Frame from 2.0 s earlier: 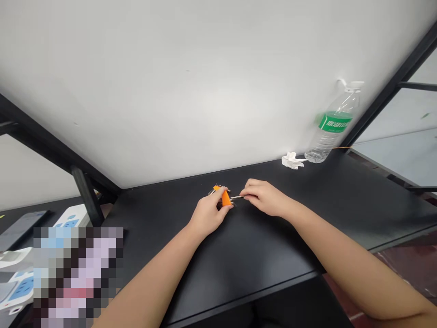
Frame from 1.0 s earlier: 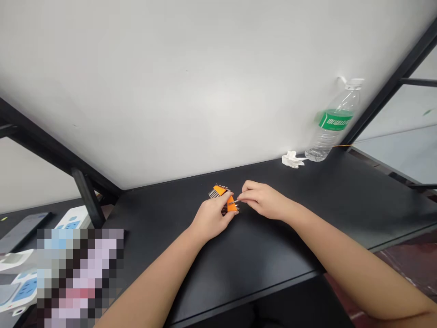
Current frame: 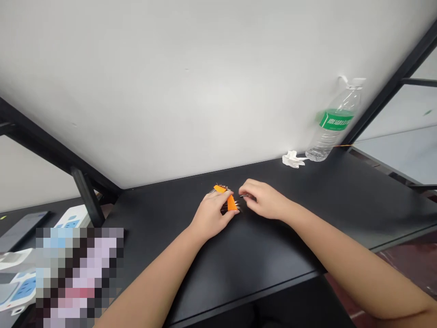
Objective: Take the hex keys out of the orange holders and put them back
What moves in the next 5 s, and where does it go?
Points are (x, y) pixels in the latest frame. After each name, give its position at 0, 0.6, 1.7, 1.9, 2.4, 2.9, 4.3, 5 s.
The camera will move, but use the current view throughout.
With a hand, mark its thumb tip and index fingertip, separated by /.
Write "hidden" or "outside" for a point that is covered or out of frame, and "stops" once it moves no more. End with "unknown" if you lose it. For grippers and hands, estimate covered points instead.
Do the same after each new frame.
silver hex key: hidden (247, 195) (243, 197) (244, 195) (237, 196) (236, 198) hidden hidden
silver hex key: hidden hidden hidden hidden hidden hidden (249, 199) (239, 200)
right hand: (248, 199)/(241, 199) (259, 200)/(257, 201) (252, 206)/(245, 202) (247, 192)/(241, 186) (245, 193)/(240, 199) (243, 197)/(234, 204) (257, 201)/(257, 203) (246, 199)/(241, 203)

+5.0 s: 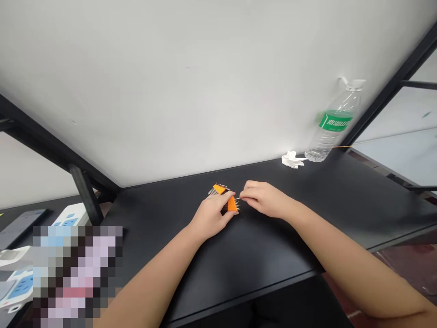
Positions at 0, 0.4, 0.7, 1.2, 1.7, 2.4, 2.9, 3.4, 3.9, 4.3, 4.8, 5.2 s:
thin silver hex key: hidden hidden hidden (249, 191) (250, 192) (238, 195) (238, 194) (238, 194) (241, 197) hidden hidden hidden
small silver hex key: hidden hidden hidden hidden hidden hidden hidden hidden hidden hidden (250, 196) (239, 195)
right hand: (246, 198)/(240, 202) (246, 203)/(241, 209) (240, 202)/(242, 200) (258, 191)/(254, 191) (259, 193)/(259, 196) (249, 196)/(245, 200) (251, 194)/(244, 198) (250, 194)/(244, 198) (245, 200)/(244, 196) (240, 190)/(247, 194) (256, 200)/(255, 200) (247, 196)/(245, 200)

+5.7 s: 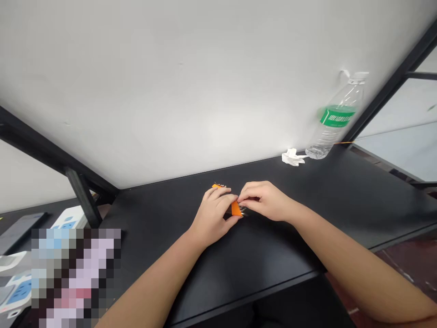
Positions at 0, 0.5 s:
orange hex key holder: (236, 209) (238, 218)
left hand: (238, 214)/(238, 200) (245, 224)/(242, 206)
right hand: (243, 202)/(239, 206) (237, 209)/(243, 205)

